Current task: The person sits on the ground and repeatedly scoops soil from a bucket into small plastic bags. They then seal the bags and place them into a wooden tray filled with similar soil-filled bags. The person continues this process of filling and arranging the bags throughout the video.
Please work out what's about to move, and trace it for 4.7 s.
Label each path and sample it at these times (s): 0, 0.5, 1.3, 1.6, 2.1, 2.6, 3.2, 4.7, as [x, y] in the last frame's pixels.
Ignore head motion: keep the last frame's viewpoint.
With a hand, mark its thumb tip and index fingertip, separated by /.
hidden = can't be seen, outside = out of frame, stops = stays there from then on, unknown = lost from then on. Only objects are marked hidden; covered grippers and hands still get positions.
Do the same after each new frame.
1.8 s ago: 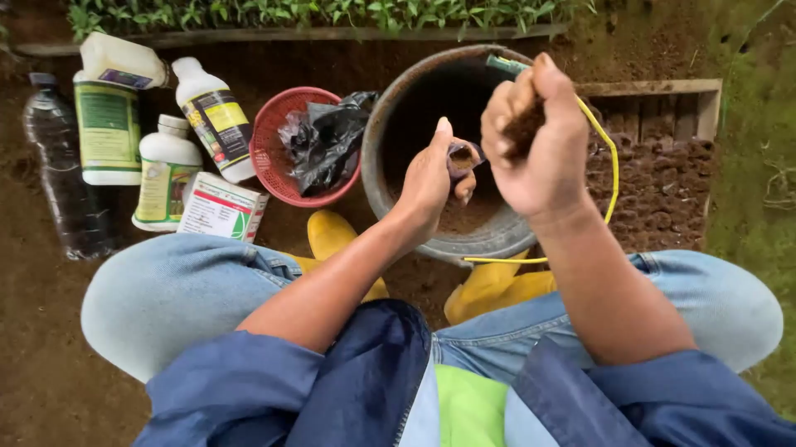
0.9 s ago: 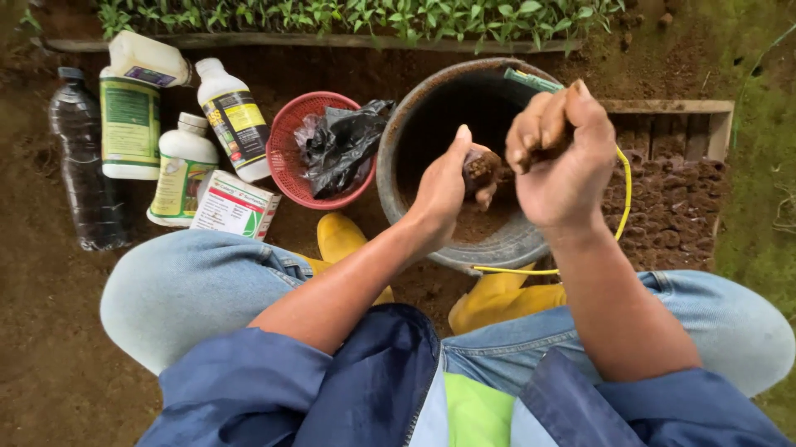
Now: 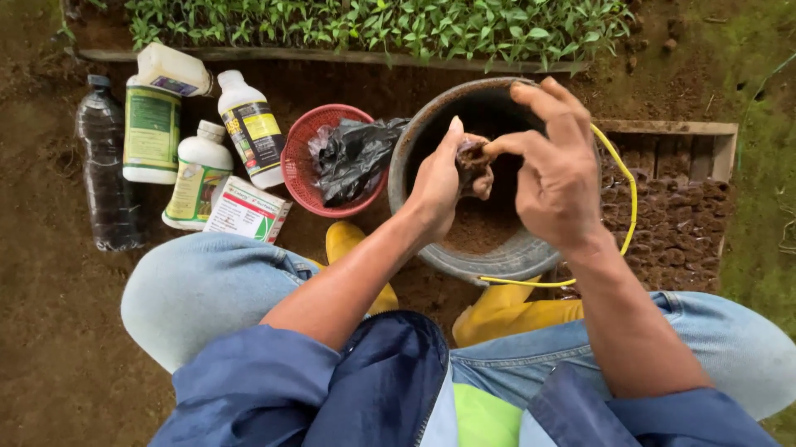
small plastic soil bag: [470, 159] [475, 161] [492, 152] [514, 173] [603, 176] [611, 134] [592, 130] [583, 148]
left hand: [457, 118]/[488, 151] [458, 110]/[493, 155] [468, 112]/[512, 152] [494, 122]/[540, 177] [584, 109]/[607, 180] [605, 68]/[639, 138] [591, 62]/[609, 129] [579, 83]/[594, 151]
right hand: [537, 156]/[492, 141] [515, 152]/[476, 158] [569, 175]/[522, 157] [586, 198]/[548, 180] [719, 227]/[642, 228] [738, 154]/[668, 139] [684, 138]/[620, 141] [650, 144]/[594, 157]

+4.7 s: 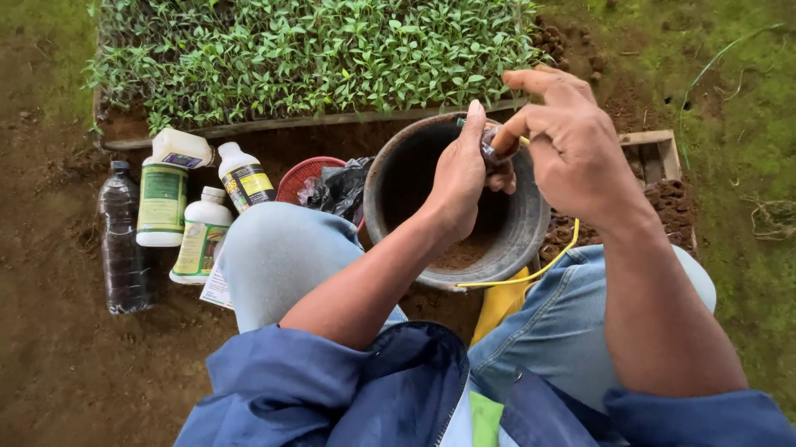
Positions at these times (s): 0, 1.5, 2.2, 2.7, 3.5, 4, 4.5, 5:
small plastic soil bag: [494, 148] [492, 152] [488, 154] [482, 150] [464, 137] [471, 135] [460, 141] [562, 153]
left hand: [476, 101]/[503, 149] [472, 113]/[509, 148] [468, 113]/[507, 152] [464, 114]/[512, 140] [434, 109]/[482, 130] [432, 112]/[482, 93] [438, 115]/[518, 111] [431, 141]/[459, 127]
right hand: [536, 134]/[498, 150] [560, 130]/[497, 137] [536, 122]/[494, 142] [558, 117]/[517, 101] [519, 135]/[478, 124] [466, 157]/[476, 119] [459, 150]/[468, 129] [660, 108]/[648, 103]

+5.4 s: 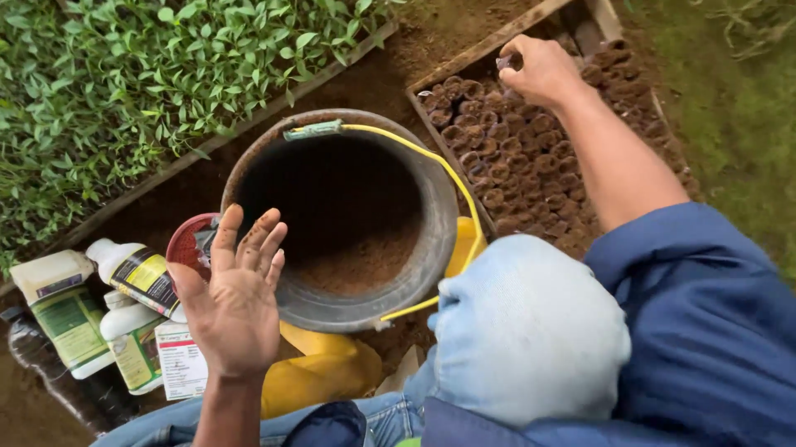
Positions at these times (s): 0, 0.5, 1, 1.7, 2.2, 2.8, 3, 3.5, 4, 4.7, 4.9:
small plastic soil bag: [509, 62] [485, 59] [476, 67] [474, 71] hidden hidden hidden hidden hidden hidden hidden
small plastic soil bag: hidden hidden hidden hidden hidden hidden hidden hidden [152, 230] [265, 227] [258, 223]
left hand: [171, 271]/[241, 205] [188, 242]/[254, 197] [188, 247]/[252, 204] [196, 243]/[259, 205] [278, 238]/[273, 214] [246, 304]/[231, 254] [125, 256]/[135, 235] [200, 240]/[201, 250] [142, 233]/[160, 235] [259, 228]/[270, 235] [225, 223]/[257, 217]
right hand: [506, 70]/[505, 55] [478, 62]/[490, 53] [475, 58]/[479, 73] [482, 69]/[476, 68] [486, 43]/[491, 49] [377, 251]/[326, 206] [333, 273]/[286, 227] [372, 247]/[343, 207] [326, 246]/[313, 216] [274, 234]/[276, 229] [271, 221]/[277, 228]

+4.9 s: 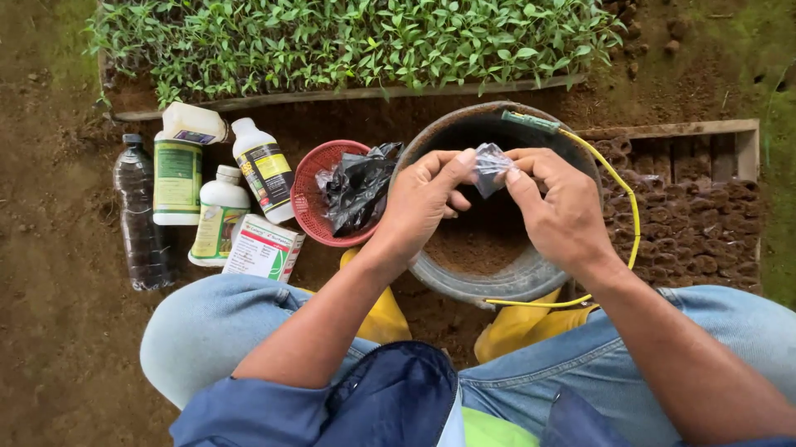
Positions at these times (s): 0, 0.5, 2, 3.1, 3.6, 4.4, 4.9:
small plastic soil bag: [490, 168] [483, 181] [493, 173] [495, 174] [505, 162] [471, 146] [434, 152]
left hand: [471, 154]/[474, 164] [471, 172]/[474, 185] [488, 168]/[487, 168] [481, 157]/[500, 157] [478, 160]/[507, 148] [473, 162]/[481, 139] [446, 203]/[441, 163]
right hand: [513, 170]/[504, 179] [497, 182]/[484, 145] [519, 173]/[506, 156] [520, 162]/[515, 167] [534, 154]/[516, 162] [497, 190]/[494, 173] [456, 228]/[480, 212]

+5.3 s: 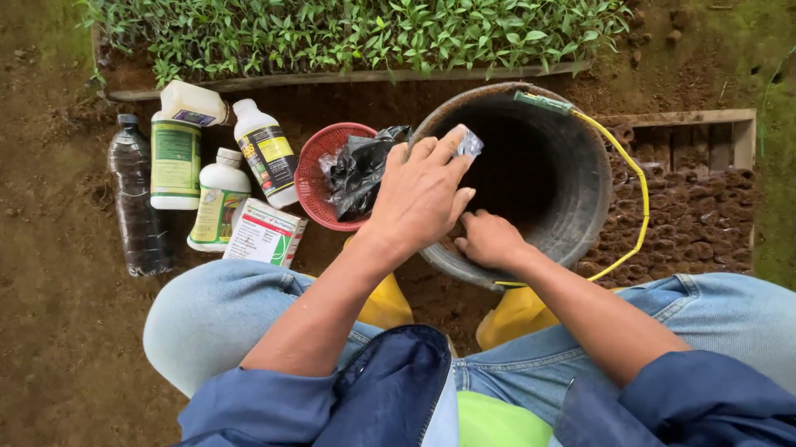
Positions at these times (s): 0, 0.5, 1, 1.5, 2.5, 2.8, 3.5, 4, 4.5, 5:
small plastic soil bag: [466, 143] [477, 166] [478, 178] [484, 173] [474, 173] [482, 174] [480, 171] [478, 173] [490, 169] [479, 162]
left hand: [471, 194]/[465, 163] [481, 206]/[477, 186] [491, 213]/[480, 200] [488, 209]/[485, 192] [474, 201]/[476, 179] [481, 204]/[483, 182] [484, 195]/[481, 179] [482, 199]/[477, 183] [489, 176]/[495, 161] [446, 134]/[490, 145]
right hand: [456, 242]/[467, 225] [522, 134]/[513, 147] [546, 102]/[519, 133] [534, 114]/[511, 115] [493, 184]/[491, 186] [535, 109]/[514, 131] [535, 165]/[493, 163] [524, 171]/[485, 164] [476, 177]/[462, 152] [479, 168]/[468, 142]

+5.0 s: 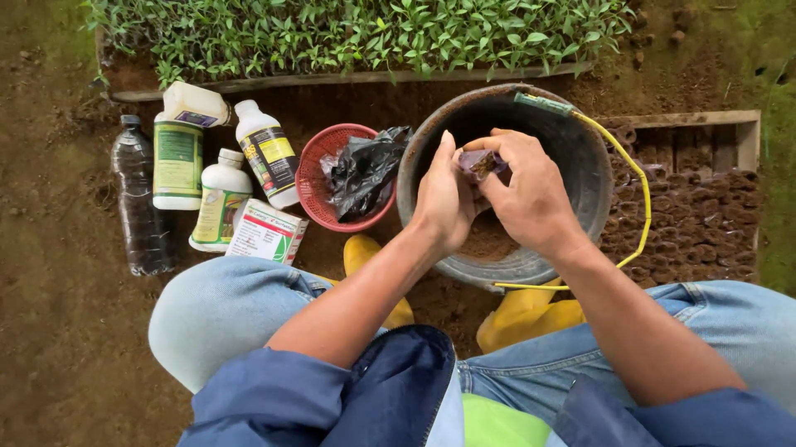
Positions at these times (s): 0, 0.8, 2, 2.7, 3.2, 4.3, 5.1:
small plastic soil bag: [479, 165] [472, 156] [474, 141] [458, 165] [490, 186] [501, 194] [483, 175]
left hand: [446, 137]/[490, 148] [440, 127]/[488, 147] [443, 106]/[494, 140] [428, 128]/[477, 164] [468, 150]/[505, 195] [489, 153]/[507, 202] [464, 133]/[504, 168]
right hand: [478, 171]/[467, 145] [478, 164]/[471, 160] [450, 242]/[455, 228] [536, 121]/[519, 137] [595, 85]/[576, 130] [584, 111]/[551, 171] [516, 141]/[506, 144]

